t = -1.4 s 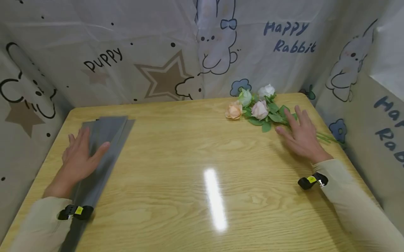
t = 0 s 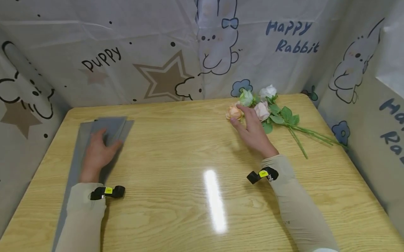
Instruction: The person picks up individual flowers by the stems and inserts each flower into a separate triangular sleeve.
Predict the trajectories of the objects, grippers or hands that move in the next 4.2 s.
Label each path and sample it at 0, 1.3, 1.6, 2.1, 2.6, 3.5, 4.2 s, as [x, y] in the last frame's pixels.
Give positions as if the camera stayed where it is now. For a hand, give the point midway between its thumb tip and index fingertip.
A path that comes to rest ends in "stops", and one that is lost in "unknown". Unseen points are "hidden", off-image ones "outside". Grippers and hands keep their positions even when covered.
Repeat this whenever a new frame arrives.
gray translucent triangular sleeve: [104, 165] [107, 149] [107, 146] [106, 142] [80, 176] [103, 181] [127, 181]
left hand: [112, 133] [111, 137] [109, 135] [107, 132] [115, 128] [148, 129] [174, 140]
right hand: [228, 112] [222, 120] [221, 120] [220, 121] [219, 123] [216, 126] [215, 130]

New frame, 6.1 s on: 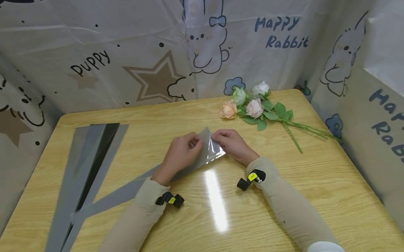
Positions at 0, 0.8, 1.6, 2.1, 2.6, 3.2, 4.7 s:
gray translucent triangular sleeve: [146, 178] [151, 177] [151, 179] [150, 180] [149, 184] [147, 189] [144, 191]
left hand: [198, 142] [206, 140] [204, 139] [204, 138] [204, 139] [204, 140] [202, 140]

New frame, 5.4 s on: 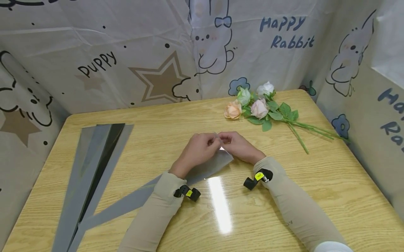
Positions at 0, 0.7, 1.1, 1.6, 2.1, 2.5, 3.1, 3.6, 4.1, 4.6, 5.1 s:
gray translucent triangular sleeve: [151, 187] [159, 172] [163, 163] [165, 162] [165, 160] stops
right hand: [209, 142] [212, 145] [211, 143] [210, 143] [211, 143] [212, 143] [214, 143] [215, 142] [232, 127] [252, 115] [266, 111]

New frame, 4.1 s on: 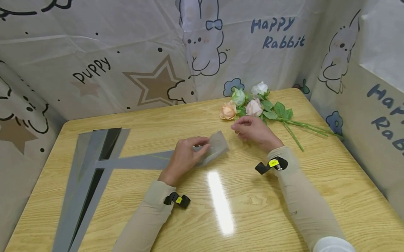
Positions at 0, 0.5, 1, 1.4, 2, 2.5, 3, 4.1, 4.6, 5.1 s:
pale pink rose with stem: [254, 108] [254, 108] [254, 108] [254, 108] [254, 108] [254, 109] [256, 105] [254, 80] [253, 76] [263, 65]
right hand: [227, 127] [246, 115] [260, 111] [268, 112] [270, 116] [268, 118] [270, 114] [268, 96] [264, 97] [263, 95]

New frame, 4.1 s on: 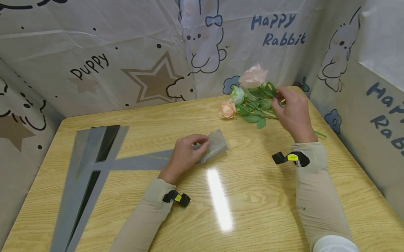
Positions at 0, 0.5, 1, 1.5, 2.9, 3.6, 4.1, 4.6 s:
pale pink rose with stem: [254, 78] [253, 74] [263, 63] [308, 48] [326, 60] [294, 72] [287, 76] [279, 80]
left hand: [205, 141] [205, 141] [204, 139] [202, 136] stops
right hand: [267, 95] [264, 96] [263, 93] [277, 85] [275, 82] [250, 93] [245, 96] [239, 100]

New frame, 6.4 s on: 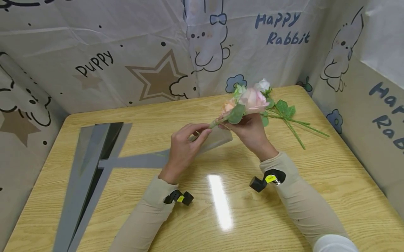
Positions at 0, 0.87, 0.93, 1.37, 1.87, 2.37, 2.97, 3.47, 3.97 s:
gray translucent triangular sleeve: [162, 159] [162, 156] [162, 155] [162, 154] [161, 156] [156, 157] [149, 157] stops
pale pink rose with stem: [252, 102] [254, 107] [254, 108] [248, 115] [245, 116] [245, 116] [242, 112] [238, 109] [238, 110]
left hand: [206, 129] [206, 129] [206, 128] [207, 129] [205, 128] [197, 123] [188, 119] [186, 118] [185, 117]
right hand: [219, 117] [218, 121] [218, 122] [220, 118] [230, 118] [234, 118] [228, 123] [238, 110] [232, 111]

